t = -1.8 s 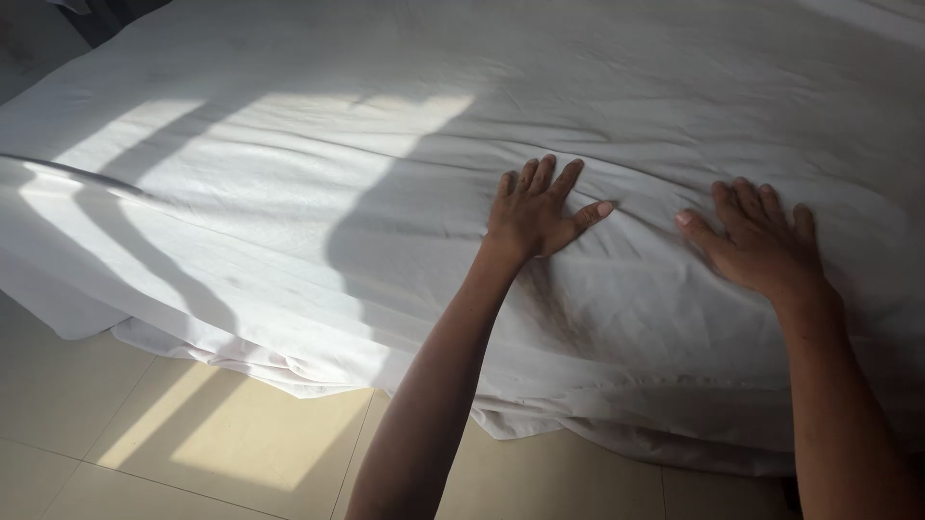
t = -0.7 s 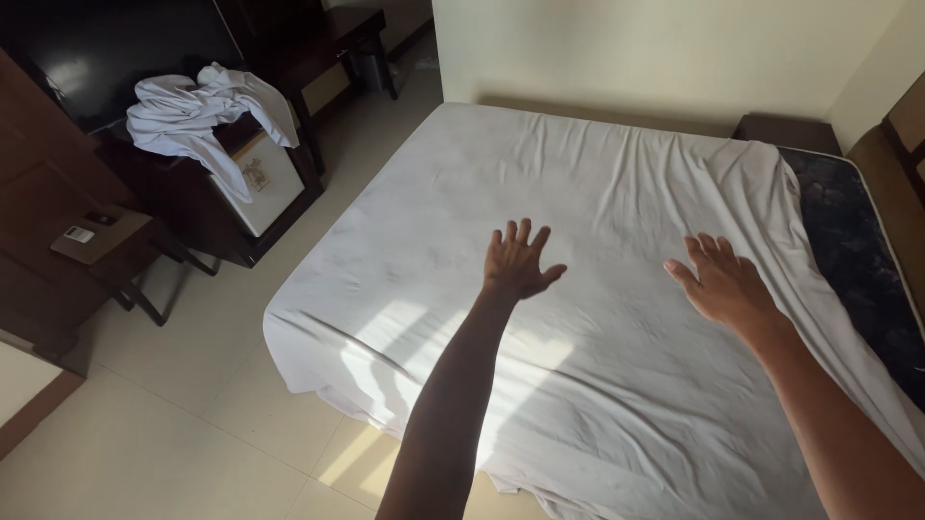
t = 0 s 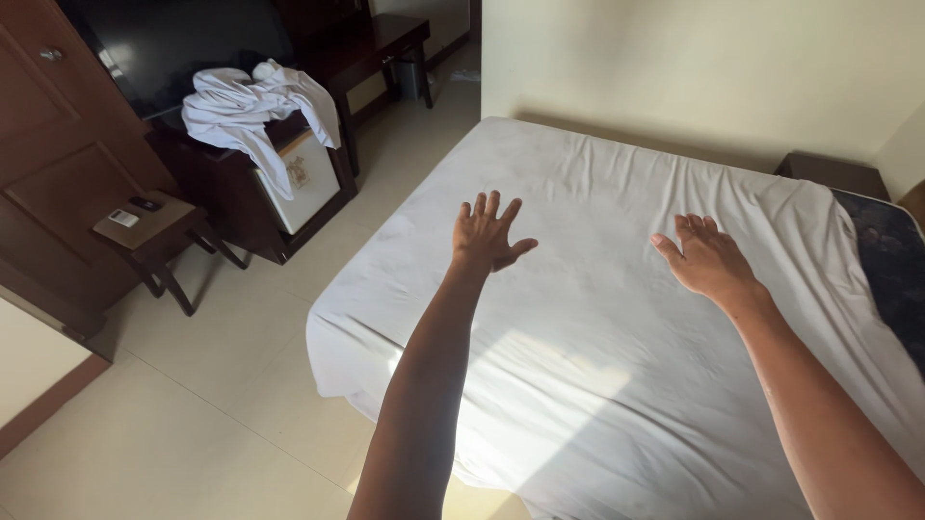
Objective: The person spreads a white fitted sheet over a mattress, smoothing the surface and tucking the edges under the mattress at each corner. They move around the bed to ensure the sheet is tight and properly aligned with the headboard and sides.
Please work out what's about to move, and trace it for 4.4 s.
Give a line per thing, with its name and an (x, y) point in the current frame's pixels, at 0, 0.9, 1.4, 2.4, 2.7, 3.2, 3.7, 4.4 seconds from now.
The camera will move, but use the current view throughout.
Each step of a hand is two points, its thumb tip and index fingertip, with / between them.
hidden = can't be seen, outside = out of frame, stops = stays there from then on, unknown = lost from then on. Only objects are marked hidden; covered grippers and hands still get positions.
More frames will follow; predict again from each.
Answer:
left hand: (535, 243)/(516, 197) (423, 179)/(413, 144) (334, 153)/(328, 127) (281, 103)/(283, 83) (285, 86)/(288, 66) (290, 87)/(299, 69) (285, 162)/(309, 147) (276, 297)/(304, 274)
right hand: (656, 240)/(682, 219) (511, 165)/(538, 153) (401, 143)/(429, 134) (363, 102)/(393, 95) (353, 88)/(380, 80) (342, 105)/(370, 100) (291, 204)/(317, 207) (278, 307)/(301, 309)

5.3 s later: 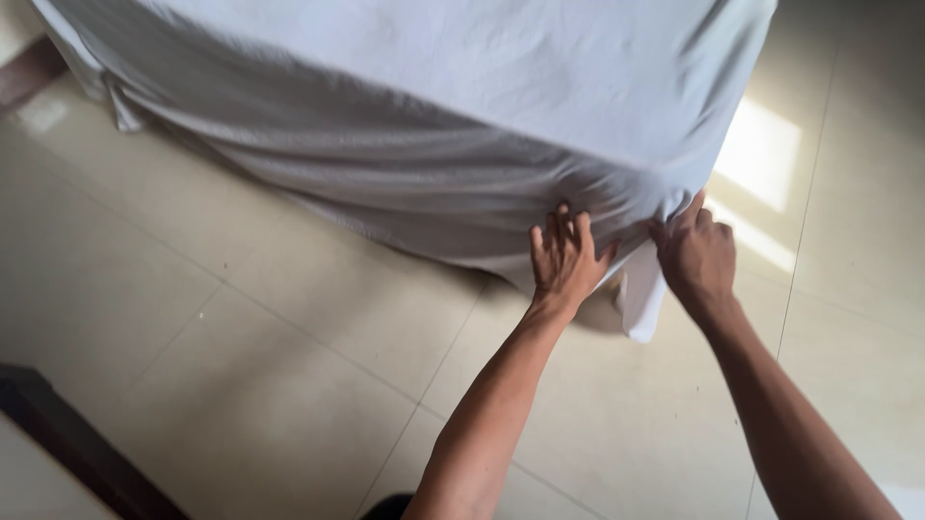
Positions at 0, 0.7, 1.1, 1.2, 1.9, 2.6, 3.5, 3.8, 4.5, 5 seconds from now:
white bed sheet: (462, 116) (440, 115) (415, 100) (415, 96) (419, 83) (436, 103) (469, 106) (460, 91) outside outside
left hand: (613, 245)/(579, 213) (628, 263)/(600, 262) (606, 251)/(603, 261) (605, 258)/(602, 271) (625, 272)/(608, 280) (635, 266)/(601, 259) (633, 247)/(637, 248) (612, 258)/(607, 260) (587, 156)/(577, 95) outside
right hand: (644, 228)/(704, 193) (671, 248)/(687, 266) (667, 259)/(682, 272) (664, 261)/(679, 276) (626, 213)/(641, 232) (626, 207)/(658, 224) (652, 228)/(665, 249) (633, 239)/(650, 255) (628, 100)/(645, 81) outside

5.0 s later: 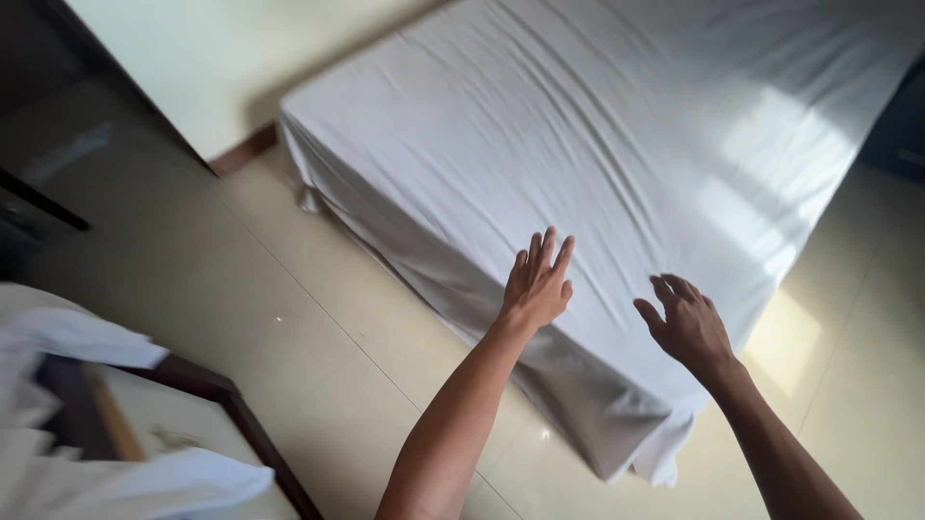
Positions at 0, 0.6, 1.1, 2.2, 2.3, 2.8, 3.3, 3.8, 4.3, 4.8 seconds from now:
left hand: (566, 283)/(567, 236) (527, 190)/(523, 148) (486, 108)/(489, 65) (404, 40)/(409, 7) (402, 41)/(409, 7) (381, 32)/outside (363, 25)/(389, 1) (356, 22)/(381, 1) (326, 49)/(351, 35) (325, 69)/(339, 49)
right hand: (638, 303)/(653, 279) (707, 176)/(717, 153) (639, 87)/(650, 73) (491, 37)/(515, 34) (488, 36)/(512, 33) (434, 66)/(468, 70) (392, 65)/(421, 74) (374, 45)/(403, 51) (351, 75)/(375, 82) (332, 100)/(360, 100)

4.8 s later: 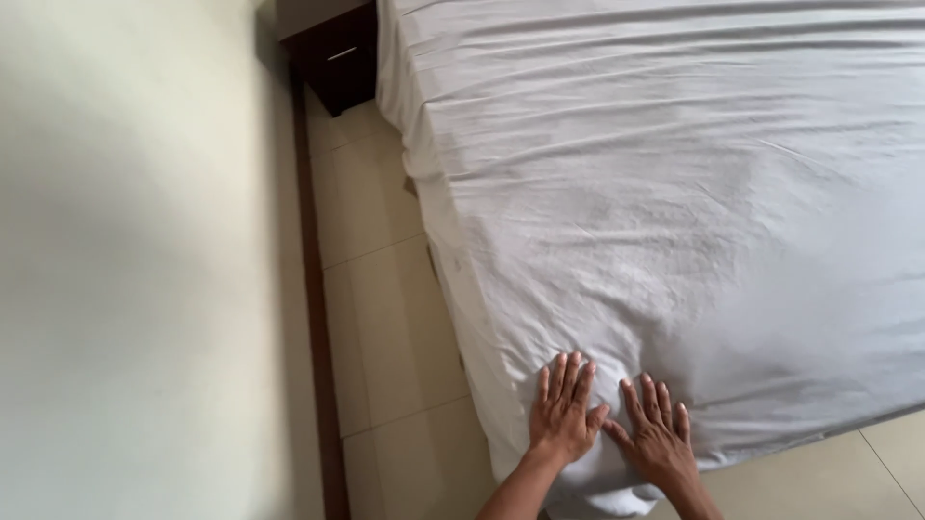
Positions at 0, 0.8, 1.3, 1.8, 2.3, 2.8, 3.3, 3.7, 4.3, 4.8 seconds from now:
white bed sheet: (665, 217) (634, 268) (633, 273) (631, 285) (634, 285) (627, 279) (620, 282) (616, 273) (615, 304) (607, 305)
left hand: (605, 404)/(587, 360) (630, 343)/(610, 305) (630, 348)/(611, 308) (610, 378)/(569, 325) (572, 359)/(576, 360) (598, 373)/(584, 369) (588, 342)/(591, 336) (606, 350)/(600, 348) (600, 348)/(590, 336) (558, 322)/(557, 304)
right hand: (608, 417)/(631, 376) (636, 354)/(653, 314) (640, 340)/(663, 308) (632, 360)/(628, 343) (625, 340)/(629, 334) (614, 349)/(610, 341) (617, 366)/(616, 360) (625, 356)/(620, 348) (632, 323)/(635, 319) (599, 332)/(601, 324)

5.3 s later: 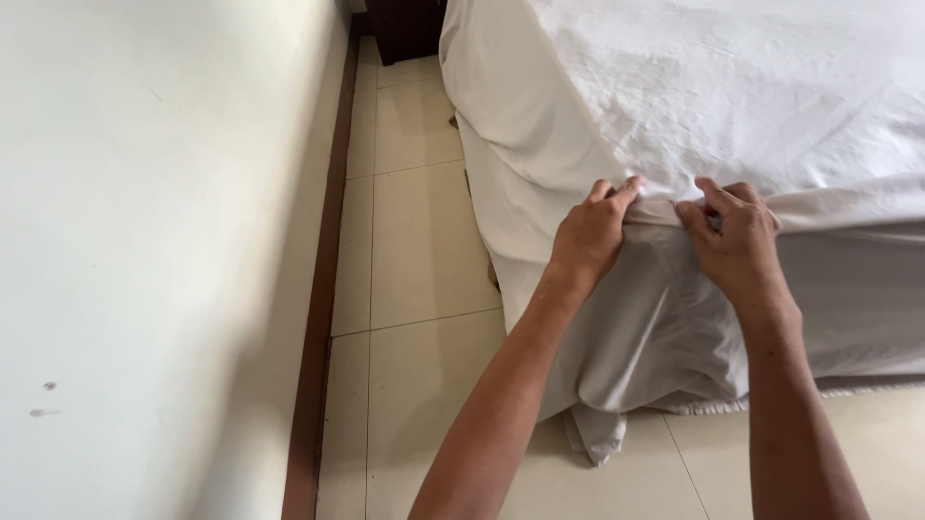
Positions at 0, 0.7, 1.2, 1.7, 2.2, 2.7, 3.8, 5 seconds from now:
white bed sheet: (687, 166) (678, 179) (706, 215) (707, 235) stops
left hand: (612, 208)/(636, 176) (566, 149)/(571, 142) (601, 233)/(606, 213) (649, 286)/(646, 233) (607, 183)/(606, 130) (622, 98)/(631, 44) outside outside
right hand: (684, 202)/(695, 179) (667, 201)/(686, 176) (677, 262)/(677, 261) (695, 300)/(713, 269) (739, 171)/(762, 140) (739, 83)/(769, 62) outside outside

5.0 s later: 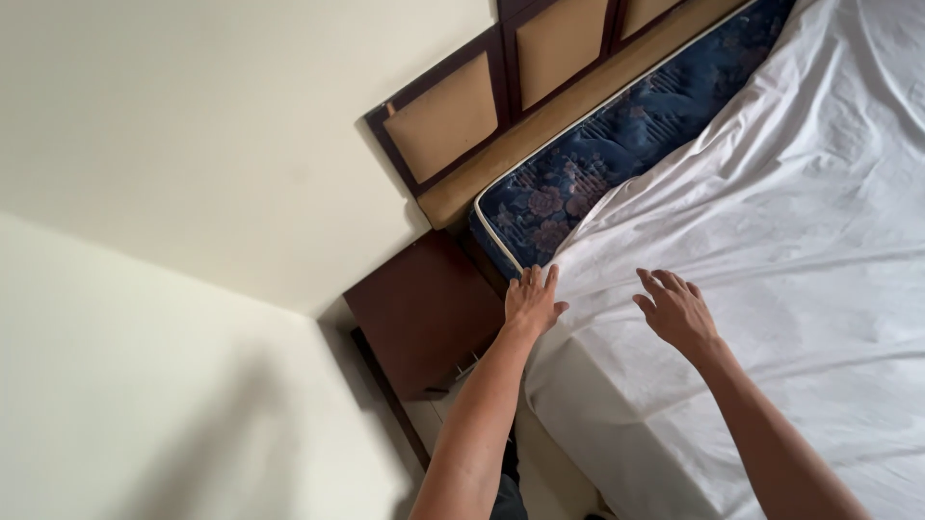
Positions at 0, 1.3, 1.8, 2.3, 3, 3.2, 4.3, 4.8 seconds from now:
white bed sheet: (752, 282) (717, 340) (707, 325) (703, 323) (691, 310) (679, 305) (662, 298) (643, 285)
left hand: (566, 305)/(552, 264) (578, 304)/(579, 299) (549, 298)/(549, 295) (552, 300)/(552, 300) (522, 286)/(524, 288) (511, 283)/(508, 280) (531, 281)/(528, 283) (492, 273)/(493, 271)
right hand: (635, 299)/(640, 273) (599, 294)/(599, 290) (576, 289)/(577, 280) (578, 284)/(576, 285) (577, 273)/(584, 280) (564, 262)/(559, 248) (560, 263)/(554, 234) (537, 233)/(536, 229)

